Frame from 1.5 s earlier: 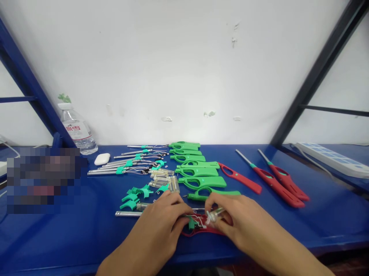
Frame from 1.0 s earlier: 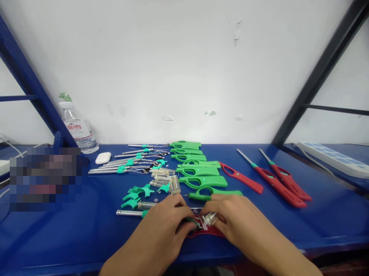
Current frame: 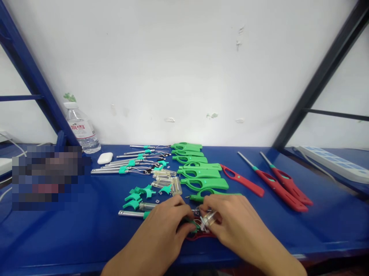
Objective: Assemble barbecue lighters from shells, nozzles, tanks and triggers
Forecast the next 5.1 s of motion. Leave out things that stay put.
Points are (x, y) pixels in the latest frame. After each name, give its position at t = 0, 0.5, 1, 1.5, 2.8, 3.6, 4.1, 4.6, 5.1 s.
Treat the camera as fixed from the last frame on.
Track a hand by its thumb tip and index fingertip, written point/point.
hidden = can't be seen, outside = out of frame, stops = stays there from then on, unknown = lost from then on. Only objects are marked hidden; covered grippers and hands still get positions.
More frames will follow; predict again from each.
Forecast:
clear fuel tank: (209, 219) (213, 221) (215, 204) (213, 203) (211, 207) (208, 208) (212, 206) (211, 209) (211, 209)
left hand: (190, 222)/(195, 229) (191, 214)/(198, 215) (192, 207)/(200, 212) (194, 206)/(201, 211) (192, 209)/(199, 215) (185, 211)/(197, 215) (194, 206)/(200, 208) (191, 209)/(199, 215) (189, 208)/(198, 216)
right hand: (212, 216)/(208, 223) (210, 219)/(205, 225) (208, 208)/(205, 209) (207, 205)/(202, 207) (205, 210)/(200, 214) (204, 210)/(197, 211) (207, 210)/(200, 210) (205, 211)/(201, 215) (205, 211)/(201, 218)

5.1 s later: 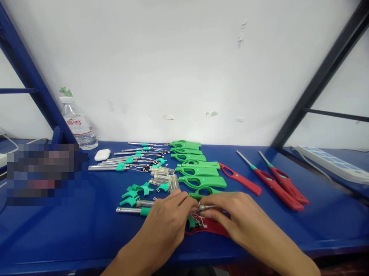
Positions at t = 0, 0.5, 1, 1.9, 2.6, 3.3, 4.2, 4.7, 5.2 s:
clear fuel tank: (208, 207) (211, 204) (208, 206) (214, 210) (216, 213) (206, 221) (206, 223) stops
left hand: (187, 206)/(196, 213) (190, 202)/(195, 208) (191, 203)/(197, 212) (184, 214)/(190, 212) (178, 212)/(185, 218) (179, 226)/(184, 232) (182, 240)/(188, 238) (182, 236)/(189, 238) (184, 234)/(190, 238)
right hand: (203, 208)/(199, 215) (207, 206)/(200, 206) (207, 206)/(199, 209) (211, 212)/(208, 212) (210, 214)/(210, 216) (205, 223)/(202, 228) unknown

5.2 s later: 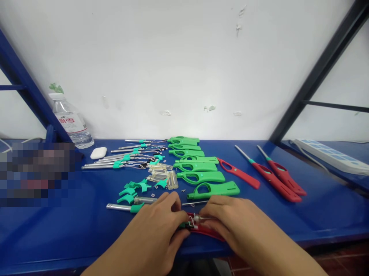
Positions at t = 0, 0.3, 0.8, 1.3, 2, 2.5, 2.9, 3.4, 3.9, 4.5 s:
clear fuel tank: (203, 219) (205, 216) (205, 212) (202, 216) (199, 219) (210, 219) stops
red shell cover half: (239, 173) (239, 173) (239, 173) (239, 173) (239, 173) (239, 173) (241, 173) (244, 170) (239, 182) (209, 214)
left hand: (182, 229)/(188, 233) (182, 228)/(188, 232) (182, 229)/(187, 232) (183, 227)/(187, 231) (181, 228)/(189, 227) (179, 225)/(188, 226) (178, 225)/(190, 225) (183, 229)/(194, 226) (175, 200)/(189, 176) (162, 206)/(174, 207)
right hand: (205, 218)/(200, 225) (209, 216)/(203, 219) (209, 210)/(202, 216) (206, 208)/(199, 219) (206, 216)/(203, 227) (220, 195)/(212, 198) (248, 177)/(241, 171) (254, 174)/(246, 167) (263, 180)/(248, 175) (214, 221)/(203, 207)

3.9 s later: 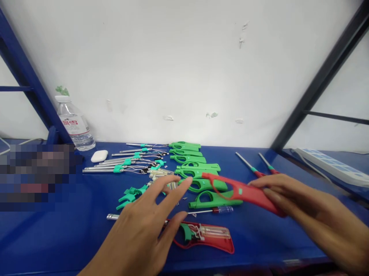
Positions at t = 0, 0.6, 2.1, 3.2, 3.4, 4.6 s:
red lighter body with metal nozzle and green trigger: (198, 235) (192, 232) (196, 235) (196, 235) (196, 235) (194, 242)
red shell cover half: (243, 192) (213, 226) (225, 210) (224, 210) (224, 210) (202, 229)
left hand: (178, 210)/(192, 184) (164, 215)/(175, 216) (162, 217)/(169, 230) (162, 216)/(168, 231) (161, 217)/(170, 231) (152, 221)/(172, 224)
right hand: (268, 191)/(252, 185) (218, 233)/(206, 217) (232, 219)/(221, 201) (230, 215)/(220, 201) (231, 216)/(220, 202) (212, 234)/(200, 223)

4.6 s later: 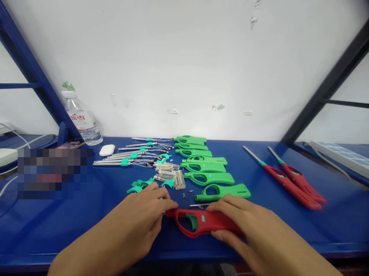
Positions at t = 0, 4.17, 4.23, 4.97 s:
red lighter body with metal nozzle and green trigger: (201, 232) (228, 222) (227, 219) (241, 187)
red shell cover half: (209, 221) (236, 217) (235, 215) (256, 188)
left hand: (159, 212)/(179, 215) (187, 201)/(195, 196) (184, 199)/(195, 192) (166, 188)/(192, 176)

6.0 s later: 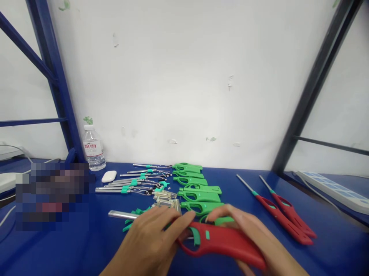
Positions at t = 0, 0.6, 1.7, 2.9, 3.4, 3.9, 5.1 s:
red lighter body with metal nozzle and green trigger: (204, 241) (187, 249) (183, 257) stops
red shell cover half: (220, 240) (196, 244) (189, 269) stops
small screwdriver: (220, 235) (223, 234) (220, 227) (221, 215) (221, 223) (219, 231) (219, 230)
left hand: (175, 226)/(194, 216) (173, 269)/(180, 240) (158, 242)/(170, 250) (172, 222)/(176, 229) (170, 218)/(177, 226) stops
right hand: (225, 208)/(209, 219) (232, 240)/(221, 233) (232, 224)/(228, 230) (229, 216)/(227, 219) (229, 222)/(225, 225) (228, 231)/(222, 233) (228, 229)/(222, 230)

